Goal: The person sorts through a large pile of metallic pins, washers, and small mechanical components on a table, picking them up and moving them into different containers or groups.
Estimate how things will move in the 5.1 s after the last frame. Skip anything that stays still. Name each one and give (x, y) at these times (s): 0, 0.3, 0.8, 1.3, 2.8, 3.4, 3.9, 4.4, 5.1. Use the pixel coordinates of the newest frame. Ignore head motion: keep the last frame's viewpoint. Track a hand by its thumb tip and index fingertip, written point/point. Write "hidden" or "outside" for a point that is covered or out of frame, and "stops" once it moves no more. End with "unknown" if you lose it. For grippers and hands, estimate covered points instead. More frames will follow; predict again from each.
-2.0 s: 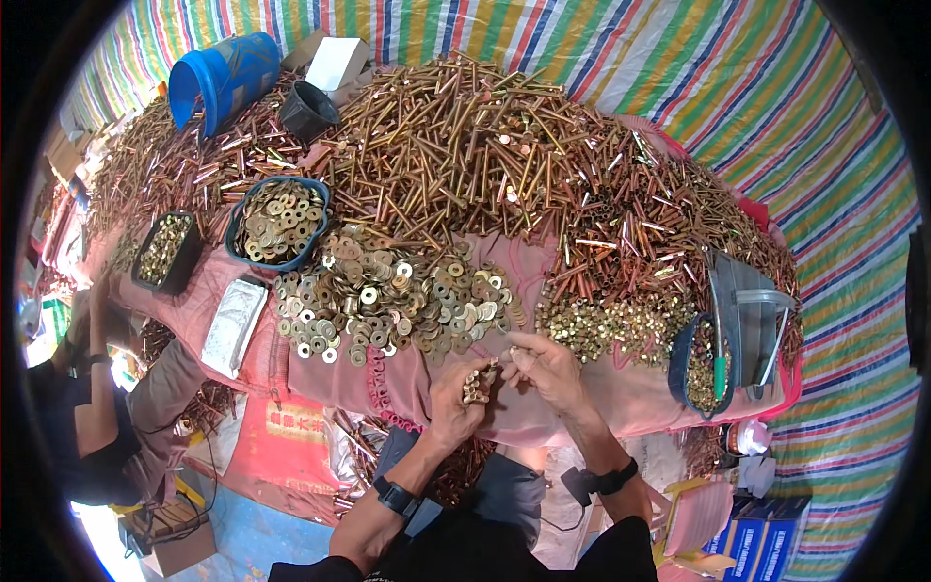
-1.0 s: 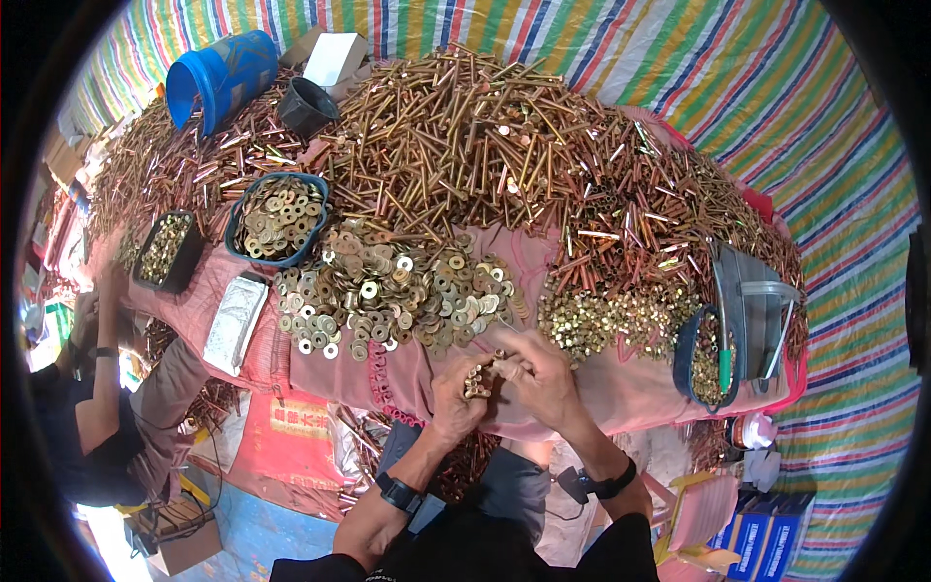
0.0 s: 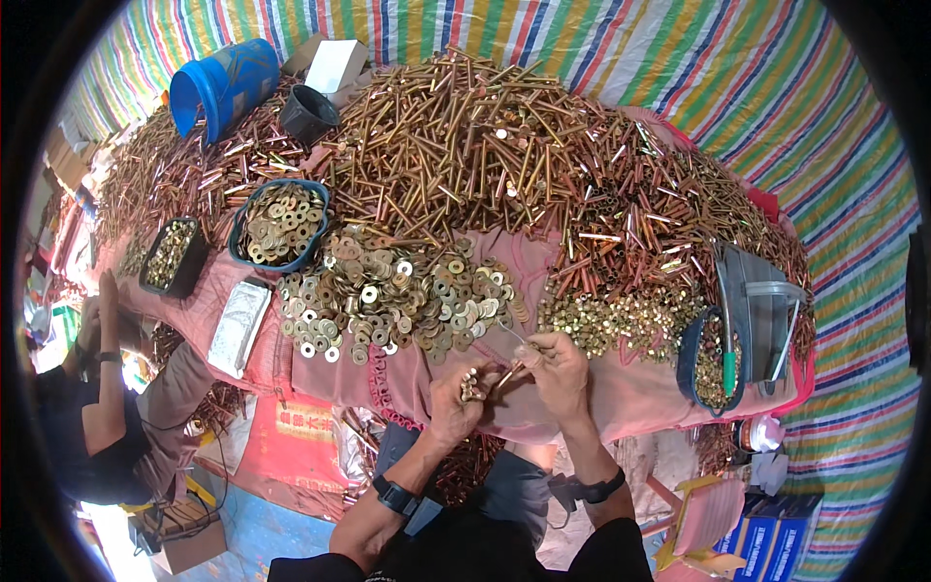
thin pale strip: (512, 335) (504, 327) (519, 308) (496, 348) hidden hidden hidden hidden hidden
left hand: (484, 385)/(486, 365) (486, 377)/(485, 349) (491, 378)/(475, 370) (482, 382)/(469, 381) (484, 382)/(473, 378) (482, 384)/(480, 366) stops
right hand: (510, 359)/(516, 349) (512, 335)/(514, 331) (510, 339)/(512, 340) (501, 353)/(506, 349) (493, 367)/(502, 330) (548, 307)/(555, 303) (531, 303)/(543, 296) (500, 370)/(490, 355) (496, 368)/(493, 345)

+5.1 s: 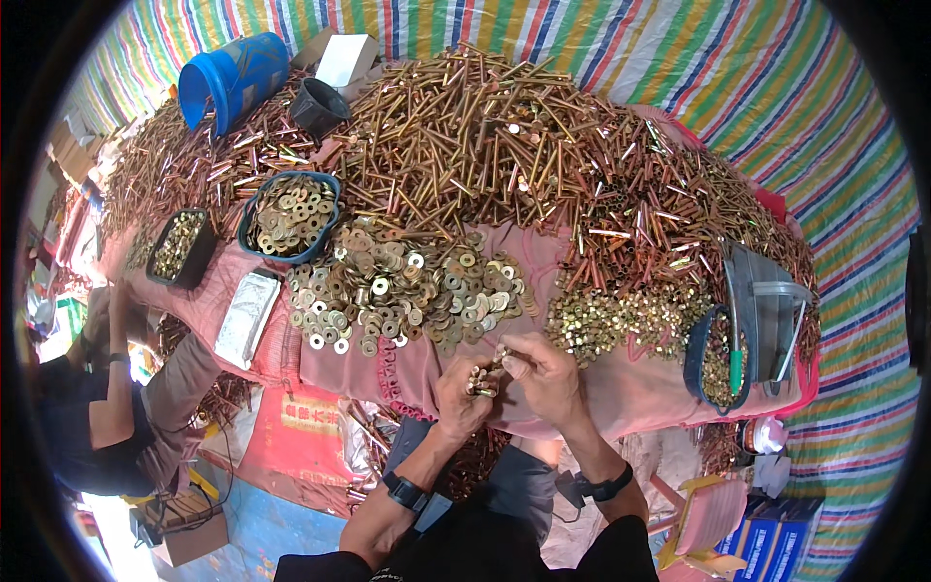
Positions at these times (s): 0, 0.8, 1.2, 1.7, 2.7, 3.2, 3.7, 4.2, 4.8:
bunch of brass-colored bolts: (482, 381) (476, 376) (477, 377) (476, 377) (454, 361) (465, 380) (473, 380) stops
single brass-colored bolt: hidden hidden hidden hidden hidden hidden (577, 242) (579, 247) (569, 303)
left hand: (489, 385)/(489, 361) (489, 374)/(488, 373) (489, 370)/(486, 370) (494, 377)/(491, 371) (487, 355)/(480, 354) (491, 372)/(479, 336) (486, 374)/(472, 328) (487, 372)/(492, 342) (491, 373)/(488, 360)
right hand: (506, 362)/(503, 339) (492, 365)/(506, 354) (492, 371)/(503, 350) (495, 368)/(508, 358) (513, 379)/(509, 372) (575, 275)/(558, 258) (572, 341)/(555, 319) (576, 278)/(580, 269) (569, 265)/(571, 269)

